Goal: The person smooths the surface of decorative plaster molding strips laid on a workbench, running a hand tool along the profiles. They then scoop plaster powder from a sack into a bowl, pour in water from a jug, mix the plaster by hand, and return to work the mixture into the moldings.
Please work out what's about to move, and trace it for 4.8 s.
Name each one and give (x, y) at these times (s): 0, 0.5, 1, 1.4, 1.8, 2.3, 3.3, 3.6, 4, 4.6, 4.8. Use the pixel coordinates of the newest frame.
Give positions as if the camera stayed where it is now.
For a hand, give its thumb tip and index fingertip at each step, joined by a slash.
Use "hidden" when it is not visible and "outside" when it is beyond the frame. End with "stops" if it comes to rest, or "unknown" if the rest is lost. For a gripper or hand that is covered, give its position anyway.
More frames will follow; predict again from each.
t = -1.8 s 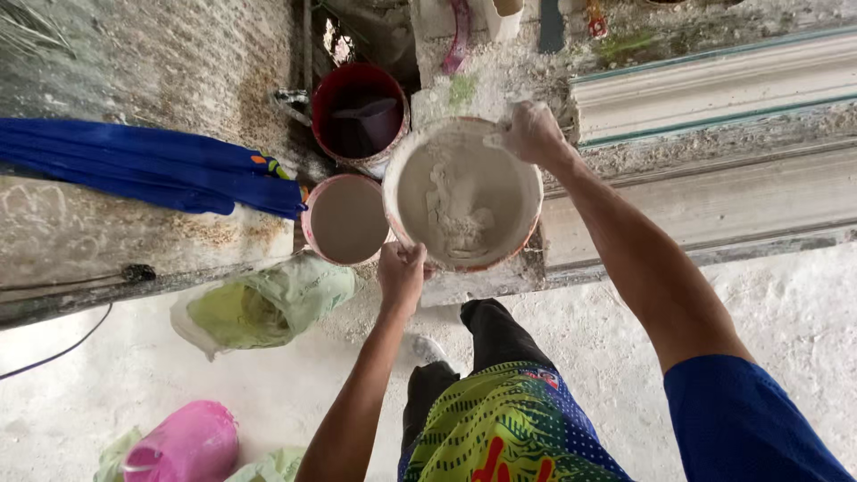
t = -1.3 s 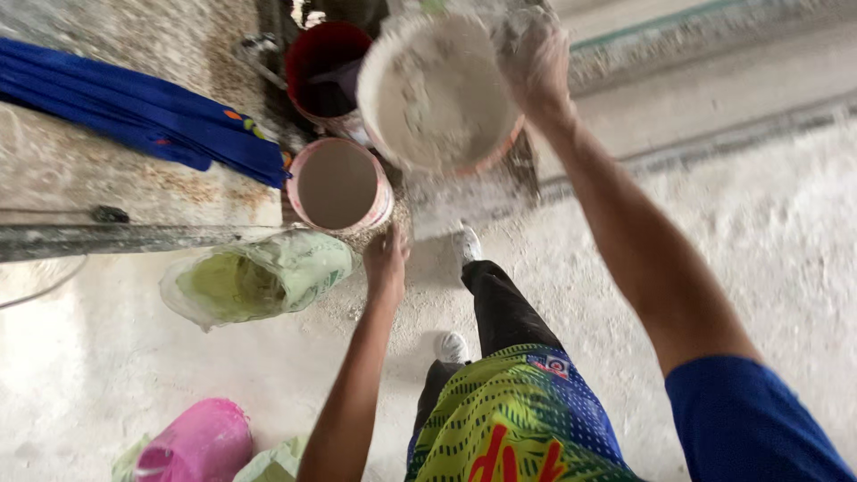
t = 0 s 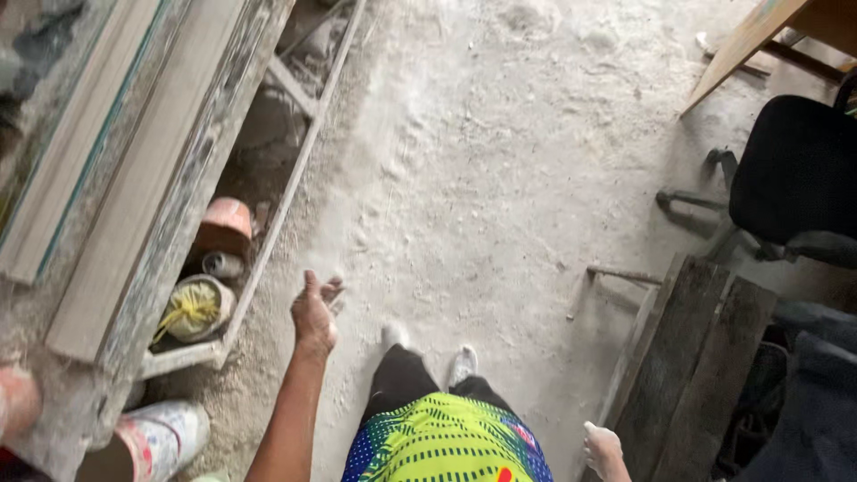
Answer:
left hand: (317, 274)/(328, 283) (358, 180)/(358, 183) (406, 36)/(412, 51) outside outside outside outside stops
right hand: (580, 411)/(581, 422) (583, 293)/(579, 301) (587, 198)/(585, 208) (624, 53)/(624, 66) outside outside outside outside outside outside outside

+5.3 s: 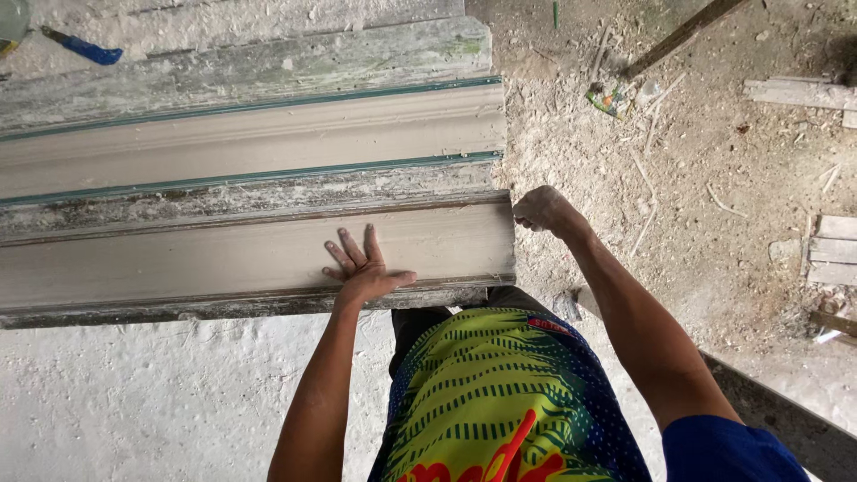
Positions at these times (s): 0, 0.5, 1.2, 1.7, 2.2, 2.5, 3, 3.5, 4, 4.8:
long gray-brown cornice mold filled with plaster: (248, 261) (248, 261) (248, 261) (248, 261) (248, 261) (248, 261) (248, 261) (248, 261) (248, 261) (135, 253)
left hand: (415, 278)/(365, 229) (413, 277)/(363, 229) (413, 275)/(363, 226) (412, 275)/(361, 226) (411, 275)/(361, 224) (413, 275)/(362, 225) (413, 274)/(362, 227) (412, 276)/(362, 228) (414, 268)/(364, 224) (296, 246)/(261, 263)
right hand: (511, 214)/(515, 221) (503, 207)/(516, 211) (505, 207)/(511, 216) (508, 207)/(510, 211) (498, 204)/(508, 211) (513, 196)/(526, 208) (555, 189)/(557, 193) (492, 270)/(526, 223) (511, 249)/(506, 254) (496, 229)/(498, 245)

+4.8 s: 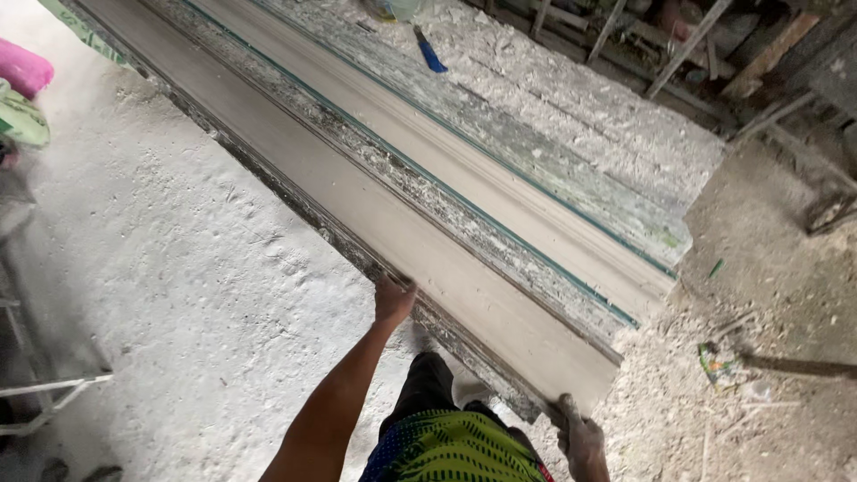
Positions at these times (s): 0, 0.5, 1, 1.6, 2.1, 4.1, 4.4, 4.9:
long gray-brown cornice mold filled with plaster: (335, 190) (341, 198) (351, 208) (345, 195) (340, 176) (377, 227) (320, 157) (308, 163)
left hand: (420, 274)/(386, 261) (404, 256)/(396, 267) (433, 276)/(416, 295) (443, 266)/(432, 282) (357, 221)/(353, 198) (299, 151)/(300, 132) (261, 140)/(285, 115) (162, 65)/(179, 52)
right hand: (567, 397)/(553, 410) (565, 401)/(563, 424) (605, 411)/(624, 431) (479, 338)/(489, 300) (549, 333)/(550, 305) (234, 140)/(251, 139) (286, 147)/(297, 153) (330, 185)/(344, 177)

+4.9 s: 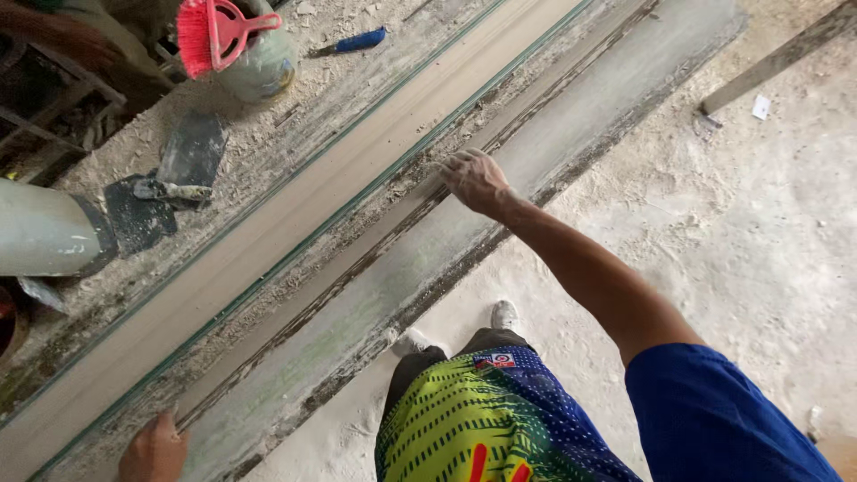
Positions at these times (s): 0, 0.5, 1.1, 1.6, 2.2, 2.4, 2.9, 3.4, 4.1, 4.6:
long gray-brown cornice mold filled with plaster: (375, 248) (383, 291) (335, 319) (242, 340) (242, 336) (125, 461) stops
left hand: (191, 430)/(173, 407) (198, 460)/(199, 452) (187, 445)/(186, 453) (183, 363)/(183, 359) (186, 342)/(175, 334) (224, 387)/(216, 391) outside outside outside outside
right hand: (444, 180)/(434, 167) (480, 227)/(469, 214) (458, 188)/(433, 191) (429, 165)/(418, 146) (422, 166)/(400, 140) (410, 176)/(384, 146) (293, 307)/(308, 293) outside outside outside

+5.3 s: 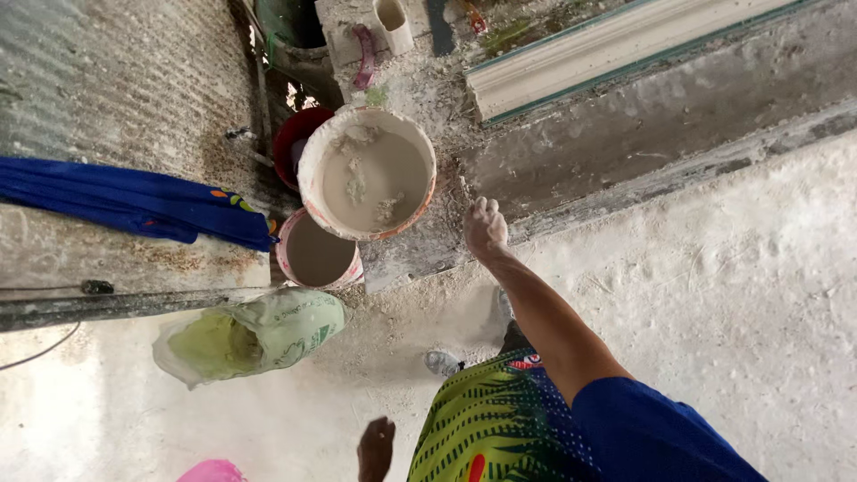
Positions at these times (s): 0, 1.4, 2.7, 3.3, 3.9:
plaster-coated orange mixing bucket: (367, 174) (367, 174) (375, 174) (366, 152) (379, 104)
left hand: (395, 410)/(387, 406) (398, 378)/(392, 379) (354, 251)/(338, 248) (339, 203)/(333, 200) (338, 136)/(337, 137)
right hand: (470, 219)/(479, 209) (492, 240)/(485, 218) (477, 167)/(479, 163) (422, 102)/(422, 129) (423, 51)/(436, 67)

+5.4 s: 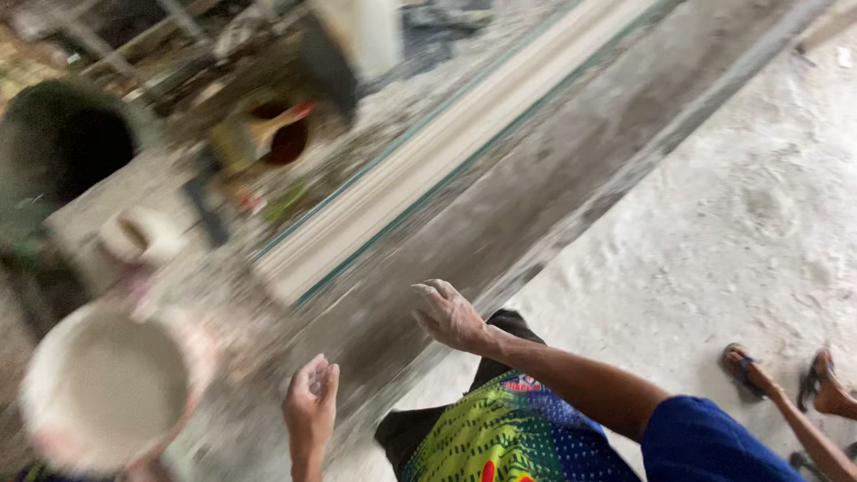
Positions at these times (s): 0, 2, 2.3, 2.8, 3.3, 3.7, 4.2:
long gray-brown cornice mold filled with plaster: (562, 194) (562, 194) (562, 194) (523, 195) (505, 201) (513, 201) (540, 198)
left hand: (332, 372)/(320, 365) (402, 286)/(369, 277) (403, 269)/(372, 262) (398, 290)/(373, 275) (377, 304)/(350, 296) (373, 307)/(348, 301) (374, 321)/(345, 315)
right hand: (420, 319)/(418, 288) (593, 190)/(591, 209) (582, 165)/(587, 160) (574, 133)/(566, 110) (584, 129)/(574, 101) (585, 132)/(589, 104) (584, 138)/(587, 107)

